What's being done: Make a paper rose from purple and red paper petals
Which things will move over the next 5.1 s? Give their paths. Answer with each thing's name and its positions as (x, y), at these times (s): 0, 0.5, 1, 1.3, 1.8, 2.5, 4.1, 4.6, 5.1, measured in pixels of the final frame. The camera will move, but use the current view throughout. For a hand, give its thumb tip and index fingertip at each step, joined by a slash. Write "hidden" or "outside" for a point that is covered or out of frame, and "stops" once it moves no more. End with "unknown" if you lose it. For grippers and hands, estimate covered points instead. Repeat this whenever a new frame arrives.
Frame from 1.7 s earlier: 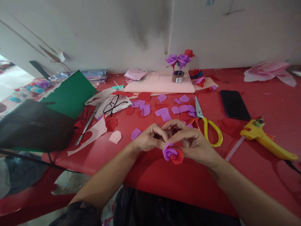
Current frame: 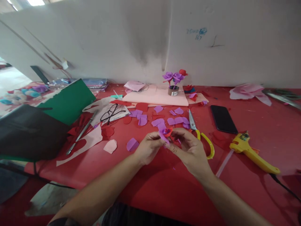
purple and red paper rose: (166, 134) (171, 135) (173, 135) (170, 124) (166, 122) (168, 124) (170, 125) (170, 125) (168, 122)
yellow hot glue gun: (247, 149) (247, 149) (247, 149) (247, 149) (247, 150) hidden hidden (197, 146) (228, 147)
left hand: (169, 141)/(167, 140) (171, 141)/(171, 140) (172, 141)/(169, 138) (173, 134)/(168, 133) (167, 131)/(163, 132) (164, 135)/(163, 132) (167, 137)/(166, 133) (167, 137)/(166, 133) (166, 135)/(164, 131)
right hand: (167, 143)/(170, 133) (168, 141)/(167, 138) (169, 140)/(172, 140) (171, 135)/(175, 125) (251, 160)/(253, 150) unknown

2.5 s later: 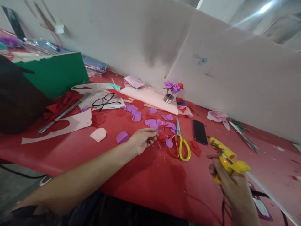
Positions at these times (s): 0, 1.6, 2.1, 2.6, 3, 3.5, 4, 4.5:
purple and red paper rose: (162, 125) (164, 127) (164, 126) (163, 123) (162, 118) (164, 120) (164, 122) (164, 126)
yellow hot glue gun: hidden hidden (183, 147) (201, 153) (204, 152) (216, 155) stops
left hand: (156, 134)/(156, 131) (158, 136)/(158, 132) (159, 136)/(159, 133) (158, 134)/(158, 131) (161, 129)/(158, 127) (164, 131)/(160, 130) (165, 135)/(160, 130) (164, 138)/(162, 134)

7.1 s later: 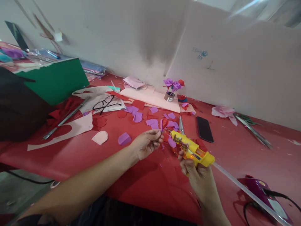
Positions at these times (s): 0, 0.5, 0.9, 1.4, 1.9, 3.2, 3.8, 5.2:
purple and red paper rose: (164, 124) (164, 123) (164, 124) (164, 124) (164, 124) (162, 122) (166, 128) (167, 131)
yellow hot glue gun: (192, 149) (188, 148) (187, 148) (186, 148) (185, 147) (224, 160) (230, 162) (230, 162)
left hand: (161, 135)/(159, 134) (161, 135)/(161, 134) (161, 135)/(161, 133) (160, 135)/(160, 134) (161, 135)/(160, 133) (161, 133)/(157, 133) (163, 136)/(162, 136) (167, 135)/(162, 137)
right hand: (185, 156)/(179, 156) (182, 154)/(177, 156) (181, 153)/(177, 155) (180, 153)/(178, 157) (179, 152)/(176, 157) (221, 160)/(223, 153) (168, 136)/(166, 135) (164, 139)/(165, 135)

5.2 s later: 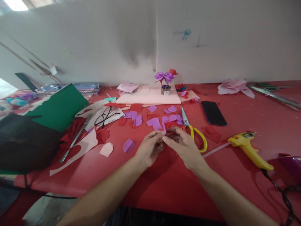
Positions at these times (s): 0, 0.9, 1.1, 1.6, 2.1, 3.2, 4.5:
purple and red paper rose: (166, 127) (167, 127) (167, 127) (168, 128) (168, 134) (170, 133) (172, 129)
left hand: (166, 133)/(162, 136) (169, 137)/(165, 138) (168, 137)/(165, 140) (170, 137)/(167, 139) (170, 138)/(170, 140) (169, 138)/(168, 140) (168, 139)/(171, 138)
right hand: (164, 137)/(165, 132) (169, 134)/(171, 132) (169, 134)/(171, 131) (169, 137)/(170, 134) (172, 137)/(170, 134) (169, 139)/(169, 139) (169, 136)/(171, 136)

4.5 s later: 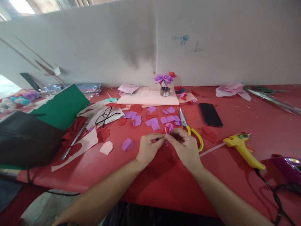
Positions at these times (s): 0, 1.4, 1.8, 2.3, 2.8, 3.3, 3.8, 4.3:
purple and red paper rose: (169, 129) (167, 133) (162, 131) (157, 126) (150, 123) (145, 120) (149, 121) (151, 121)
purple paper petal: hidden (170, 118) (170, 118) (170, 118) (170, 118) (169, 118) (165, 114) (165, 126)
left hand: (166, 138)/(168, 137) (165, 138)/(167, 140) (161, 134)/(163, 133) (152, 128)/(155, 128) (151, 126)/(151, 123) (147, 123)/(150, 122) (149, 125)/(152, 126) (154, 126)/(151, 128)
right hand: (166, 135)/(169, 136) (174, 139)/(173, 138) (187, 131)/(183, 138) unknown

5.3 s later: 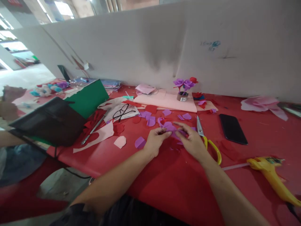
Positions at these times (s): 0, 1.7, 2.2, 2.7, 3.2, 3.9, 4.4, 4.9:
purple and red paper rose: (161, 122) (129, 108) (169, 116) (165, 118) (168, 120) (168, 119) (166, 120) (164, 117)
red paper petal: hidden hidden (182, 126) (180, 130) (181, 131) (181, 129) (182, 134) (184, 126)
left hand: (173, 133)/(169, 133) (133, 115)/(130, 119) (186, 125)/(178, 126) (182, 131)/(177, 130) (183, 132)/(181, 132) (182, 133)/(177, 134) (177, 132)/(177, 135) (178, 129)/(175, 129)
right hand: (176, 131)/(173, 124) (178, 131)/(173, 130) (180, 127)/(175, 127) (183, 129)/(183, 129) (182, 130)/(184, 129) (183, 129)/(184, 130) (182, 134)/(181, 131) (183, 130)/(184, 127)

